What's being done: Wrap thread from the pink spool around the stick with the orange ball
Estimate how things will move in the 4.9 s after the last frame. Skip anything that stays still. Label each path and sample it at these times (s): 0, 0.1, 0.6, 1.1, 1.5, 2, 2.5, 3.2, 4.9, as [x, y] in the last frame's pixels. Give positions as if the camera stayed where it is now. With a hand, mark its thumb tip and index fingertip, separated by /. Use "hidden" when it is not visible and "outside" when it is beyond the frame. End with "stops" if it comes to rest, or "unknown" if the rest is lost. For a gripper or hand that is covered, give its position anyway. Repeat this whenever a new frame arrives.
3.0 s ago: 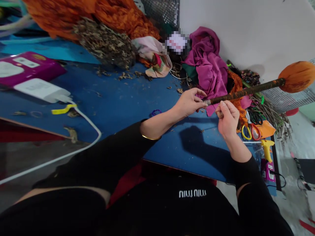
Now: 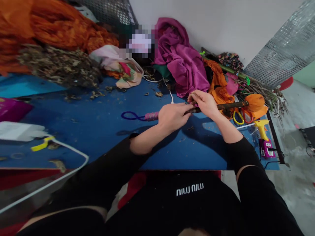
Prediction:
stick with orange ball and pink wound end: [203, 109] [202, 108] [183, 96] [196, 103] [217, 83] [213, 104] [208, 113] [204, 117] [195, 103]
thin dark thread: [190, 102] [192, 101] [222, 89] [205, 102] [189, 115] [200, 120] [194, 121] [190, 114] hidden
left hand: [189, 113]/[193, 107] [188, 111]/[192, 106] [160, 101]/[163, 94] [161, 115]/[167, 107] [187, 105]/[191, 96] [193, 117]/[195, 109] [190, 121]/[193, 116] [187, 124]/[190, 119] [170, 116]/[174, 109]
right hand: [189, 93]/[188, 100] [191, 91]/[190, 98] [251, 86]/[251, 91] unknown

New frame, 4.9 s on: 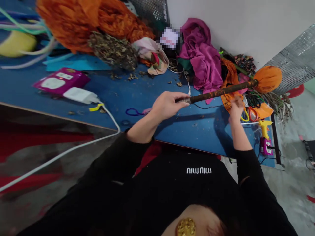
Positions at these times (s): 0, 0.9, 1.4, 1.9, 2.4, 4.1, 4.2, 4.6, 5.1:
stick with orange ball and pink wound end: [208, 96] [218, 101] [220, 102] [212, 109] [211, 110] [196, 97] [196, 95] [215, 90] [218, 95]
thin dark thread: hidden [207, 108] [207, 111] [202, 103] [201, 102] hidden hidden [199, 104] [201, 107]
left hand: [187, 104]/[190, 99] [199, 108]/[202, 103] [200, 109]/[202, 104] [198, 112]/[199, 109] [197, 113]/[201, 107] [173, 103]/[177, 99] [175, 102]/[177, 98] [194, 102]/[197, 97] [198, 108]/[201, 102]

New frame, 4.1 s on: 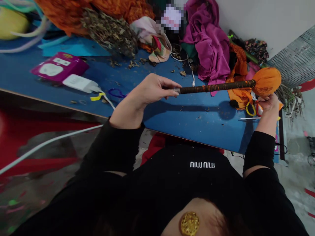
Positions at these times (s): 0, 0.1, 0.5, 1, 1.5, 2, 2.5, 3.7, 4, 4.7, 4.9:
stick with orange ball and pink wound end: [201, 88] [201, 86] [222, 80] [225, 87] [226, 93] [220, 97] [214, 100] [194, 98] [203, 92] [223, 80] [223, 84]
thin dark thread: hidden hidden [204, 96] [207, 100] [209, 108] [207, 96] [202, 95] [212, 90] [211, 91] [206, 95] [208, 94]
left hand: [177, 94]/[181, 90] [179, 93]/[181, 89] [199, 94]/[202, 88] [203, 100]/[207, 94] [205, 104]/[207, 99] [201, 104]/[204, 100] [199, 104]/[201, 100] [172, 100]/[176, 95] [177, 100]/[180, 95] [199, 96]/[202, 89] [200, 99]/[203, 92]
right hand: [266, 85]/[269, 93] [261, 89]/[263, 92] [209, 94]/[211, 87] [219, 99]/[211, 107] [217, 101]/[210, 110] [210, 88]/[208, 98] [202, 81]/[202, 91] [271, 78]/[266, 85] unknown

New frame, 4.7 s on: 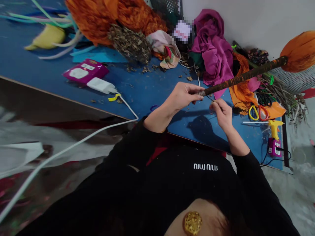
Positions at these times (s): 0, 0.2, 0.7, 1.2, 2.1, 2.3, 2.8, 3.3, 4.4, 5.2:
stick with orange ball and pink wound end: [226, 85] [226, 88] [228, 91] [221, 100] [216, 104] [213, 102] [207, 90] [217, 97] [228, 92] [223, 100]
thin dark thread: [210, 98] [212, 97] [212, 105] [211, 97] [206, 98] [212, 95] hidden hidden [210, 105] [211, 100]
left hand: [203, 99]/[206, 93] [205, 102]/[207, 96] [206, 103]/[208, 98] [204, 106]/[206, 102] [200, 107]/[204, 104] [198, 105]/[202, 101] [188, 99]/[190, 93] [192, 105]/[195, 100] [204, 104]/[207, 99] [205, 107]/[208, 103]
right hand: [211, 101]/[209, 108] [224, 100]/[216, 107] [218, 102]/[212, 112] [214, 88]/[212, 97] [205, 86]/[204, 94] [221, 86]/[220, 93] [266, 94]/[267, 99] [257, 91]/[257, 94] [216, 101]/[212, 111] [216, 90]/[212, 99]

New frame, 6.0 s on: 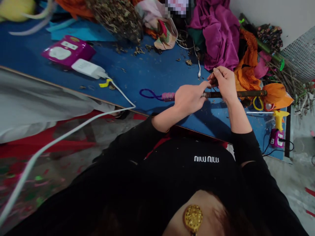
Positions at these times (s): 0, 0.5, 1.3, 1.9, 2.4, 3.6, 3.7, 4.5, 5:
stick with orange ball and pink wound end: [220, 94] [215, 89] [212, 86] [229, 69] [231, 81] hidden hidden [220, 91] [219, 96]
thin dark thread: [210, 85] [217, 80] [213, 83] [211, 85] [211, 95] [208, 88] [208, 89] [207, 87] [204, 87]
left hand: [204, 98]/[208, 87] [198, 93]/[203, 88] [186, 94]/[190, 89] [204, 89]/[206, 82] [206, 95]/[209, 89] unknown
right hand: [211, 63]/[211, 77] [231, 69]/[232, 83] [253, 76]/[251, 84] [216, 89]/[212, 97] [218, 92]/[212, 101] [210, 78]/[208, 90] [211, 84]/[209, 95] [210, 64]/[208, 77] [205, 68]/[205, 80]

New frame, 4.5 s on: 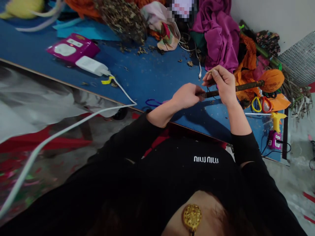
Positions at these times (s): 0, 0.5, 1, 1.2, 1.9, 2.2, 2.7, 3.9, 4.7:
stick with orange ball and pink wound end: [220, 92] [218, 96] [218, 98] [218, 98] [202, 84] [217, 84] [234, 67] [225, 79] [224, 84]
thin dark thread: [207, 87] [205, 87] [205, 89] [205, 89] [236, 76] [230, 79] [210, 87] [213, 87] [214, 79]
left hand: [202, 100]/[205, 98] [201, 100]/[202, 95] [200, 101]/[205, 97] [200, 100]/[205, 96] [180, 90]/[183, 83] [189, 95]/[192, 88] [203, 88]/[206, 80] [205, 94]/[206, 91] [204, 96]/[205, 93]
right hand: [211, 65]/[208, 78] [206, 69]/[206, 81] [203, 69]/[205, 82] [207, 68]/[206, 77] [286, 64]/[286, 72] [258, 72]/[254, 80] [207, 91]/[204, 98] [215, 87]/[212, 97] [220, 76]/[213, 88]

